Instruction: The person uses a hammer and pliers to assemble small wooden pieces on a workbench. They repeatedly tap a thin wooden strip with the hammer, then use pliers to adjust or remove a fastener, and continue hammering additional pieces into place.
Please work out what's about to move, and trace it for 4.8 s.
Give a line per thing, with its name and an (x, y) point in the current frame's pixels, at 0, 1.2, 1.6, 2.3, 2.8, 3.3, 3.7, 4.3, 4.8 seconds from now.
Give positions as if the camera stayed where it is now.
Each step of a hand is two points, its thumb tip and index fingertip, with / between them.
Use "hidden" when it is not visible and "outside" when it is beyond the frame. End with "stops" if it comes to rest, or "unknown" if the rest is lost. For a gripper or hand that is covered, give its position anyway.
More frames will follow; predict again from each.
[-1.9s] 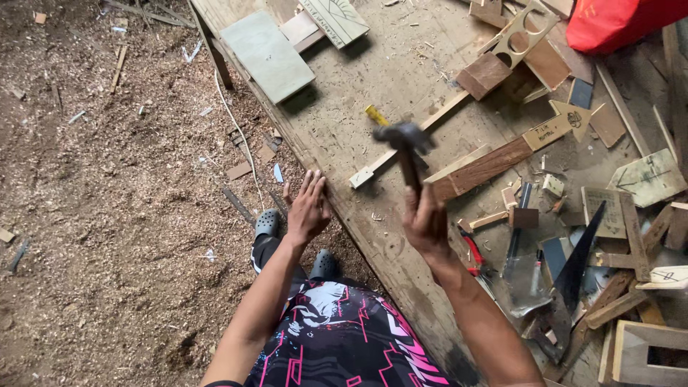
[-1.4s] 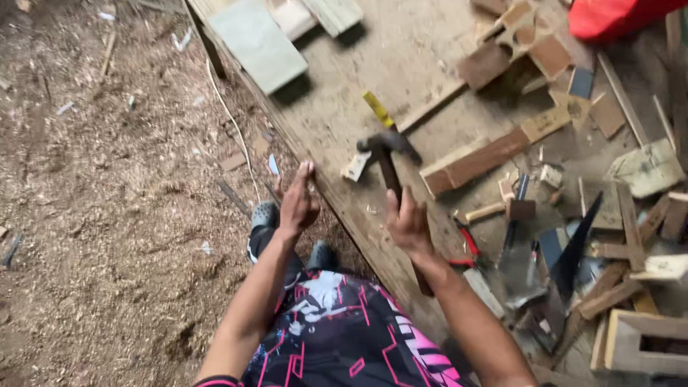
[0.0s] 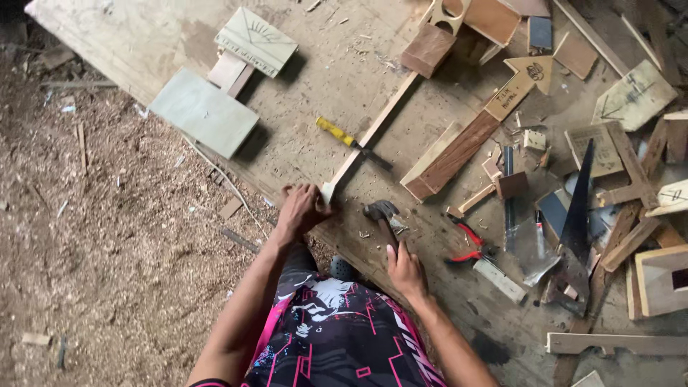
red-handled pliers: (471, 244) (471, 244) (471, 244) (471, 244) (471, 244) (471, 244) (474, 243) (375, 202) (321, 198)
left hand: (328, 210)/(314, 191) (326, 211)/(319, 203) (324, 210)/(322, 204) (326, 212)/(325, 207) (329, 206)/(324, 208) (322, 204)/(312, 204) (318, 190)/(302, 200) (311, 195)/(308, 196) (320, 202)/(326, 202)
right hand: (389, 247)/(396, 244) (378, 248)/(391, 246) (380, 249)/(395, 247) (380, 248)/(395, 246) (379, 244)/(394, 243) (419, 228)/(420, 238) (463, 243)/(479, 259) (374, 214)/(377, 213) (313, 225)/(322, 210)

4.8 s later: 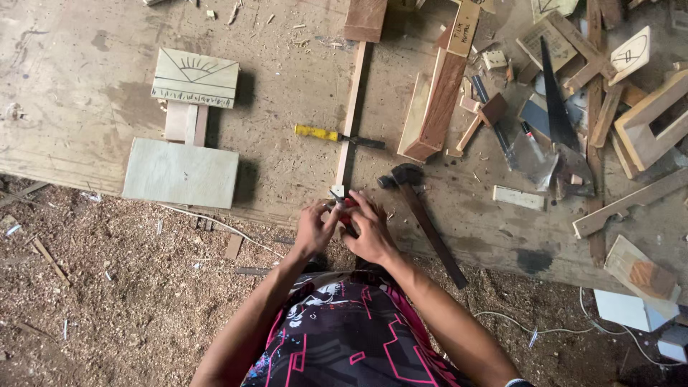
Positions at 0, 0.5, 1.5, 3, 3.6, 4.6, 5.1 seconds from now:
red-handled pliers: (345, 209) (362, 210) (348, 201) (363, 212) (360, 213) (365, 199) (363, 215)
left hand: (338, 210)/(340, 206) (310, 197)/(314, 197) (316, 208)/(319, 206) (342, 214)/(336, 195) stops
right hand: (343, 233)/(343, 215) (362, 229)/(361, 208) (353, 210)/(355, 194) (359, 224)/(361, 209) (354, 221)/(358, 212) (372, 203)/(363, 203) (373, 227)/(371, 212)

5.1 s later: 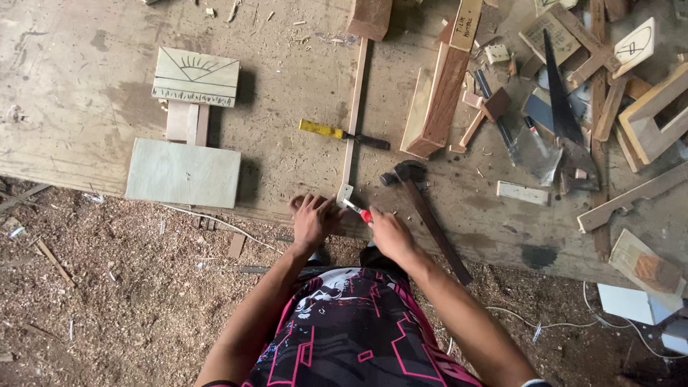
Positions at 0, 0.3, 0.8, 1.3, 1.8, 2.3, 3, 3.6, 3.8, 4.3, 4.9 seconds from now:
red-handled pliers: (364, 214) (383, 205) (381, 206) (382, 207) (379, 216) (378, 217) (403, 221) (393, 227) stops
long wooden strip with box and three-hole panel attached: (362, 61) (359, 58) (360, 62) (360, 62) (360, 62) (360, 62) (360, 62) (360, 62) (360, 62) (360, 70) (354, 77)
left hand: (345, 212)/(335, 194) (346, 210)/(328, 195) (352, 207)/(330, 194) (346, 209)/(329, 200) (345, 209)/(330, 201) (347, 207)/(330, 202) (392, 215)/(396, 213) (395, 187)/(391, 184) (372, 189)/(348, 169) (351, 198)/(339, 190) (356, 194)/(345, 198)
right hand: (375, 226)/(373, 210) (387, 217)/(389, 209) (390, 220)/(391, 202) (384, 218)/(393, 201) (378, 228)/(386, 202) (373, 228)/(382, 199) (422, 225)/(433, 197) (454, 206)/(453, 189) (463, 171)/(469, 150) (386, 177)/(382, 164) (359, 161)/(356, 163)

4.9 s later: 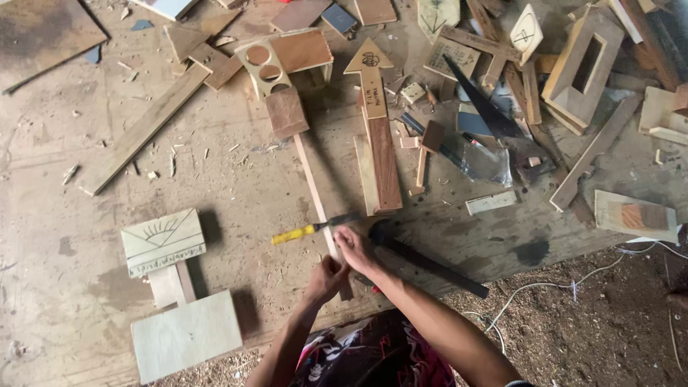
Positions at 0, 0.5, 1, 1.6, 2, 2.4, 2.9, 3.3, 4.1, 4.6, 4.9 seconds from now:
claw hammer with dark wooden handle: (424, 260) (424, 260) (424, 260) (424, 260) (424, 260) (443, 253) (497, 228) stops
long wooden strip with box and three-hole panel attached: (302, 154) (303, 151) (314, 154) (345, 94) (333, 124) (363, 126) (351, 135) (365, 139) (338, 99) stops
left hand: (345, 264)/(337, 271) (346, 256)/(346, 268) (364, 255)/(362, 251) (328, 201)/(305, 187) (361, 177)/(341, 192) (394, 134)/(375, 165) (374, 124)/(361, 149) (364, 143)/(354, 161) (381, 178)/(344, 162) (377, 193)/(338, 177) (347, 173)/(323, 160)
right hand: (336, 233)/(334, 234) (339, 213)/(345, 206) (347, 214)/(345, 189) (325, 170)/(324, 163) (392, 196)/(398, 194) (418, 250)/(418, 235) (414, 234)/(415, 211) (395, 227)/(391, 222) (374, 175)/(378, 150) (396, 254)/(393, 234) (407, 278)/(405, 260)

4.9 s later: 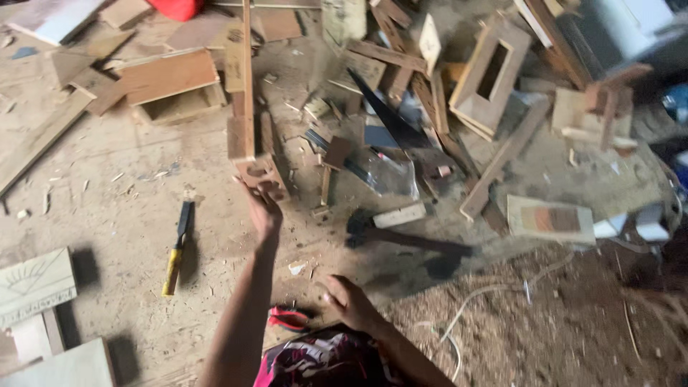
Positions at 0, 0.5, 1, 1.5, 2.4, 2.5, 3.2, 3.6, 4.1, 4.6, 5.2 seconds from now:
red-handled pliers: (288, 317) (288, 317) (283, 332) (298, 320) (487, 236) (504, 237) (559, 174) (541, 171) (548, 138) (537, 132) (535, 128)
wooden box with rectangular slot: (491, 75) (491, 75) (491, 75) (491, 75) (491, 75) (491, 75) (491, 75) (491, 75) (491, 75) (484, 57) (477, 55)
plywood panel with attached wooden slat: hidden hidden hidden hidden hidden hidden hidden (487, 30) (487, 30) (487, 30) (469, 43)
left hand: (263, 187)/(235, 175) (274, 209)/(257, 194) (300, 345)/(309, 310) (308, 329)/(314, 304) (468, 239)/(470, 222) (482, 248)/(492, 224) (527, 197)/(523, 184) (518, 151)/(512, 147) (508, 103)/(508, 77) (504, 96)/(489, 69) (458, 51)/(446, 64)
right hand: (325, 296)/(326, 275) (320, 319)/(329, 294) (315, 332)/(325, 311) (310, 339)/(324, 310) (480, 236)/(451, 239) (491, 231)/(462, 231) (536, 179)/(522, 179) (522, 182)/(511, 179) (531, 148)/(520, 147) (524, 141)/(514, 142) (523, 138)/(515, 139)

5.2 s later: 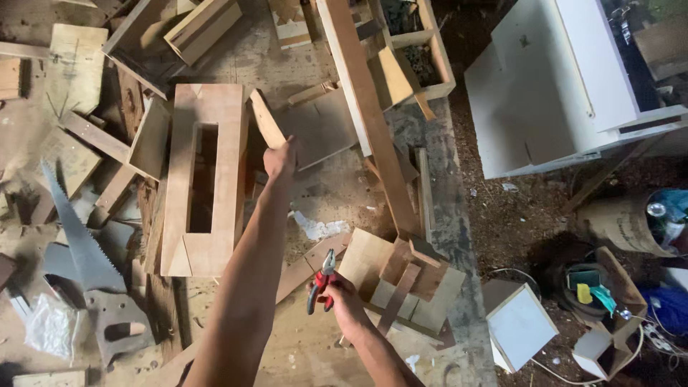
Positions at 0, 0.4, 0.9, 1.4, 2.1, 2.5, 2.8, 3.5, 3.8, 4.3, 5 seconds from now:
red-handled pliers: (321, 284) (325, 287) (325, 314) (265, 366) outside outside outside outside outside outside outside
plywood panel with attached wooden slat: (310, 129) (312, 138) (249, 258) (157, 377) outside outside outside outside outside outside outside
small clear plastic bag: (53, 327) (53, 327) (53, 327) (53, 327) (53, 327) (53, 327) (53, 327) (53, 327) (60, 324) outside (4, 339)
left hand: (294, 139)/(286, 151) (298, 153)/(292, 155) (232, 281)/(225, 285) outside outside outside outside outside outside outside outside
right hand: (326, 285)/(317, 283) (328, 287)/(319, 284) (324, 317)/(315, 312) (261, 367)/(256, 359) outside outside outside (149, 306)/(176, 296) (162, 303)/(171, 305) (131, 323)/(139, 325) (144, 326)/(150, 330)

